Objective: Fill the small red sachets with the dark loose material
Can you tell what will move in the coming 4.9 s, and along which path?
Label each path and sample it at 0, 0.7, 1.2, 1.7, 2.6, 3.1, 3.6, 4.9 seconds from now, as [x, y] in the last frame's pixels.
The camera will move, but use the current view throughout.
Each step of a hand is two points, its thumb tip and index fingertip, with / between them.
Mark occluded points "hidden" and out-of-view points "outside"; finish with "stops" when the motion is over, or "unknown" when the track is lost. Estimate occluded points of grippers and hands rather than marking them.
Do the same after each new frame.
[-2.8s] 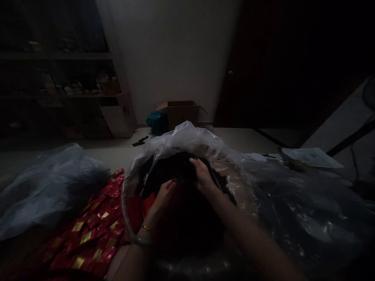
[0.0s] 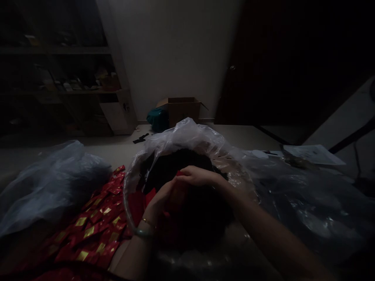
red sachet with gold label: [178, 193] hidden hidden [176, 188] [177, 192] [177, 193] [180, 198] [185, 202]
right hand: [176, 179]/[180, 186] [206, 231]/[188, 223] [188, 224]/[177, 201] [194, 208]/[189, 207] [183, 186]/[177, 179] [183, 183]/[178, 183] [189, 191]/[187, 192] [188, 193]/[190, 195]

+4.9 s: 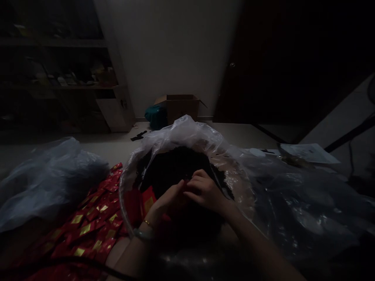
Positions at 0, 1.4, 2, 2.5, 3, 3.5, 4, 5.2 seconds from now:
red sachet with gold label: [182, 200] [172, 192] [180, 198] [180, 196] [185, 192] [186, 196] [185, 196] [189, 201]
left hand: [184, 180]/[191, 193] [176, 177]/[178, 180] [188, 189]/[188, 184] [181, 180]/[187, 179] [189, 187]/[192, 185] [195, 196]/[194, 192] [196, 200]/[195, 197] [187, 182]/[195, 190]
right hand: [185, 191]/[186, 193] [193, 208]/[191, 211] [197, 176]/[190, 169] [187, 191]/[184, 189] [202, 172]/[200, 173] [193, 180]/[197, 191] [191, 190]/[189, 182] [190, 187]/[190, 190]

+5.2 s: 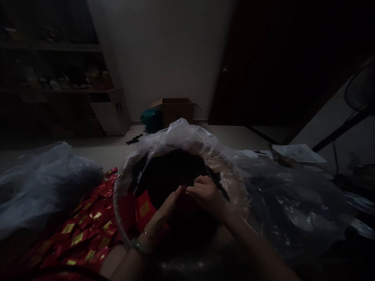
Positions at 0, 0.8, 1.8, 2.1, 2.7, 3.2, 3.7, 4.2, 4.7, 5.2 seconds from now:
red sachet with gold label: [185, 205] [184, 204] [180, 211] [179, 207] [175, 195] [179, 197] [186, 207] stops
black handheld heat sealer: [207, 185] [207, 185] [207, 185] [207, 185] [206, 185] [208, 181] [195, 189] [193, 186] stops
left hand: [183, 185]/[192, 193] [195, 203]/[194, 200] [183, 194]/[182, 205] [177, 188]/[173, 204] [184, 189]/[184, 184] [190, 193]/[189, 189] [199, 206]/[196, 204] [180, 185]/[192, 195] stops
right hand: [186, 190]/[186, 193] [187, 192]/[186, 197] [182, 195]/[182, 196] [180, 192]/[180, 193] [201, 189]/[199, 177] [203, 178]/[199, 174] [192, 193]/[189, 193] [192, 188]/[189, 185] stops

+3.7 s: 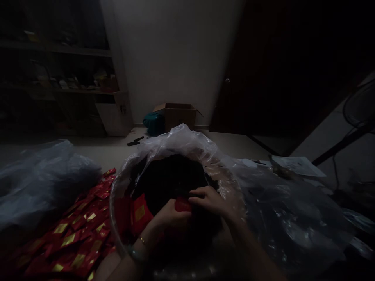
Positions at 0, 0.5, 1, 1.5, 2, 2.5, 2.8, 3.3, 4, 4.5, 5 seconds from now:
black handheld heat sealer: [192, 195] [191, 192] [191, 193] [191, 192] [191, 192] [191, 188] [189, 187] [203, 178] [203, 180] [206, 185] [208, 189]
red sachet with gold label: hidden hidden hidden hidden hidden hidden hidden [139, 214] [143, 216] [145, 218] [149, 221]
left hand: [195, 213]/[193, 211] [177, 190]/[189, 201] [177, 190]/[188, 199] [178, 190]/[188, 202] [177, 191]/[189, 202] [183, 195]/[182, 192] [185, 195]/[185, 197] [179, 188]/[194, 198] [149, 205]/[143, 203] [153, 201]/[143, 198] [150, 202]/[154, 195]
right hand: [189, 199]/[186, 199] [189, 194]/[186, 191] [193, 196]/[188, 193] [192, 195]/[188, 192] [192, 195]/[187, 191] [190, 190]/[189, 182] [183, 199]/[183, 188] [194, 184]/[195, 177] [200, 183]/[200, 179] unknown

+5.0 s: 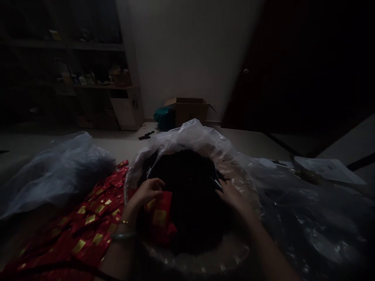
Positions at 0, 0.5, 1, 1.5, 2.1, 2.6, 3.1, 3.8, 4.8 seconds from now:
red sachet with gold label: [161, 212] [183, 199] [187, 203] [186, 214] [185, 194] [192, 202] [193, 206] [198, 204] [196, 206]
left hand: [161, 194]/[165, 188] [182, 198]/[184, 195] [187, 200]/[189, 201] [185, 193]/[187, 187] [171, 179]/[174, 179] [192, 200]/[193, 209] [196, 205]/[197, 211] unknown
right hand: [215, 189]/[214, 180] [188, 196]/[186, 181] [193, 191]/[189, 181] [191, 193]/[189, 197] [199, 189]/[197, 192] [189, 207]/[190, 208] [189, 215]/[190, 221] [193, 210]/[191, 218] [190, 215]/[192, 225]

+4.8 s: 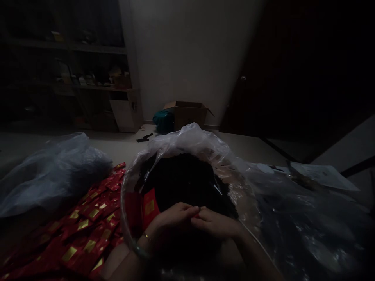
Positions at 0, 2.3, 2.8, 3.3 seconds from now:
red sachet with gold label: [196, 212] [178, 195] stops
right hand: [189, 221]/[190, 232] [184, 174]/[186, 175] [181, 162]/[183, 164] [180, 180]/[178, 181]

